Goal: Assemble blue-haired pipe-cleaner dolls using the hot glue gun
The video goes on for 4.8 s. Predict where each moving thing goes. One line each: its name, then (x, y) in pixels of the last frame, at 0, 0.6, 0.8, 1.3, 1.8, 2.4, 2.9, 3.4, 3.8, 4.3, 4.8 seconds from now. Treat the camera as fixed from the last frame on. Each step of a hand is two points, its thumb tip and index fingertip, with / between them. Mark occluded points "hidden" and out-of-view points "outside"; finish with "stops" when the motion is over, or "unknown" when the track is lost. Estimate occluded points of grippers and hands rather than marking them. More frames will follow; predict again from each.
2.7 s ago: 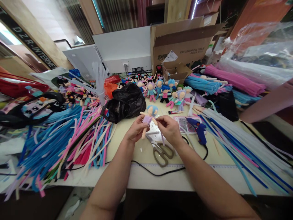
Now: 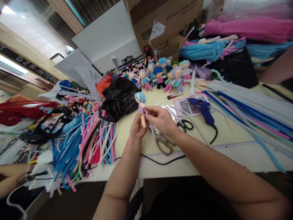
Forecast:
blue-haired doll in lilac dress: (142, 108) (142, 108) (142, 108) (143, 109) (142, 109) (142, 109) (142, 111) (146, 111) stops
left hand: (142, 109)/(145, 108) (143, 110)/(145, 106) (144, 110)/(145, 105) (145, 110)/(146, 106) (145, 111)/(146, 107) (145, 113)/(147, 109) (145, 113)/(146, 109) (150, 114)/(148, 108) stops
right hand: (147, 115)/(142, 110) (146, 115)/(142, 110) (146, 116)/(142, 109) (147, 116)/(143, 109) (147, 116)/(143, 110) (148, 117)/(145, 110) (147, 116)/(147, 111) (151, 110)/(153, 109) (151, 110)/(154, 111) (150, 111)/(152, 111) (149, 111)/(151, 111)

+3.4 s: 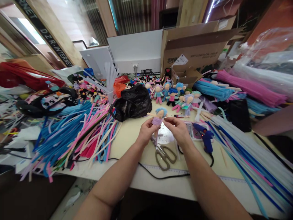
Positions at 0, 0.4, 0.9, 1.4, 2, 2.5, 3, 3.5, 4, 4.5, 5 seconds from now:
left hand: (161, 125)/(160, 119) (164, 126)/(162, 121) (164, 127)/(163, 121) (162, 126)/(161, 120) (162, 127)/(161, 120) (161, 127)/(161, 120) (162, 127)/(161, 120) (161, 127)/(162, 118) (158, 125)/(157, 118) (155, 122)/(157, 119) (159, 125)/(157, 120)
right hand: (164, 122)/(164, 121) (163, 122)/(164, 123) (162, 122)/(163, 123) (162, 122)/(162, 122) (160, 124)/(160, 125) (159, 125)/(161, 127) (161, 124)/(164, 127) (160, 126)/(163, 128) (165, 121)/(167, 124) (178, 114)/(180, 125) (172, 116)/(172, 123)

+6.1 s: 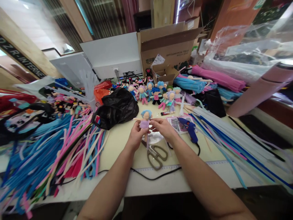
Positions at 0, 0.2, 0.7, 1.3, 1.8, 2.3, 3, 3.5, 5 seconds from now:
blue-haired doll in lilac dress: (145, 123) (144, 124) (147, 126) (146, 125) (142, 122) (144, 124) (138, 126) (127, 122) (126, 122)
left hand: (150, 128)/(146, 123) (149, 128)/(145, 122) (152, 130)/(148, 124) (150, 129)/(147, 122) (143, 123)/(142, 122) (142, 126)/(142, 123) (139, 126)/(138, 120) (128, 121)/(127, 114) (127, 120)/(126, 118)
right hand: (149, 122)/(149, 124) (152, 119)/(151, 121) (149, 123)/(151, 125) (149, 122)/(149, 123) (143, 128)/(145, 127) (148, 127)/(149, 129) (153, 119)/(157, 124) (159, 114)/(163, 119) (154, 127)/(156, 131)

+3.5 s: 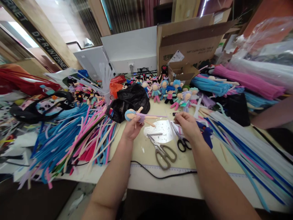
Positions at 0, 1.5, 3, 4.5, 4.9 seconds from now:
blue-haired doll in lilac dress: (140, 117) (139, 117) (140, 119) (144, 122) (144, 122)
large olive-handled scissors: (163, 153) (163, 153) (161, 151) (161, 147) (160, 147)
left hand: (141, 116)/(140, 109) (140, 115)/(139, 113) (141, 119)/(139, 114) (149, 123)/(146, 119) (150, 123)/(146, 119)
right hand: (174, 114)/(177, 119) (165, 126)/(167, 130) (167, 158)/(164, 148) (158, 152)/(154, 138) (156, 150)/(153, 136)

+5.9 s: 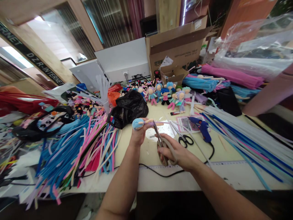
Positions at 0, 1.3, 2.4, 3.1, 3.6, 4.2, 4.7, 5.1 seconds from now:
blue-haired doll in lilac dress: (145, 124) (135, 125) (136, 126) (140, 130) (137, 129) (133, 126) (138, 133) (133, 134)
large olive-handled scissors: (162, 145) (175, 157) (177, 158) stops
left hand: (151, 124)/(147, 122) (138, 118)/(141, 115) (144, 121)/(145, 117) (151, 124)/(151, 120) (148, 123)/(148, 119) (140, 120)/(141, 116) (146, 129)/(144, 123) (159, 129)/(159, 121)
right hand: (158, 148)/(155, 135) (173, 152)/(176, 156) (167, 124)/(166, 122) (157, 124)/(157, 129) (164, 121)/(163, 120) (165, 120)/(164, 118) (165, 123)/(164, 117) (161, 123)/(160, 119)

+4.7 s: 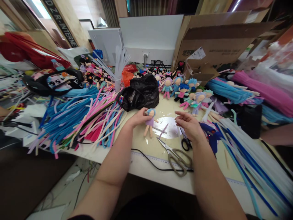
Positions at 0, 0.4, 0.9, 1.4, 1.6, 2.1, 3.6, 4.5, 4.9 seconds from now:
blue-haired doll in lilac dress: (150, 120) (147, 120) (147, 120) (147, 120) (147, 120) (147, 120) (152, 124) (171, 123) (171, 123)
left hand: (153, 119)/(152, 112) (167, 123)/(169, 116) (164, 118)/(163, 125) (173, 125)/(175, 118) (171, 123)/(171, 123) (171, 106)/(167, 111) (148, 129)/(144, 127) (169, 128)/(170, 124) (169, 123)/(172, 125)
right hand: (176, 120)/(176, 113) (173, 118)/(171, 114) (209, 108)/(207, 106) (178, 115)/(175, 111) (176, 115)/(173, 111) (207, 112)/(205, 109) (173, 128)/(169, 129) (181, 118)/(178, 119) (179, 119)/(177, 120)

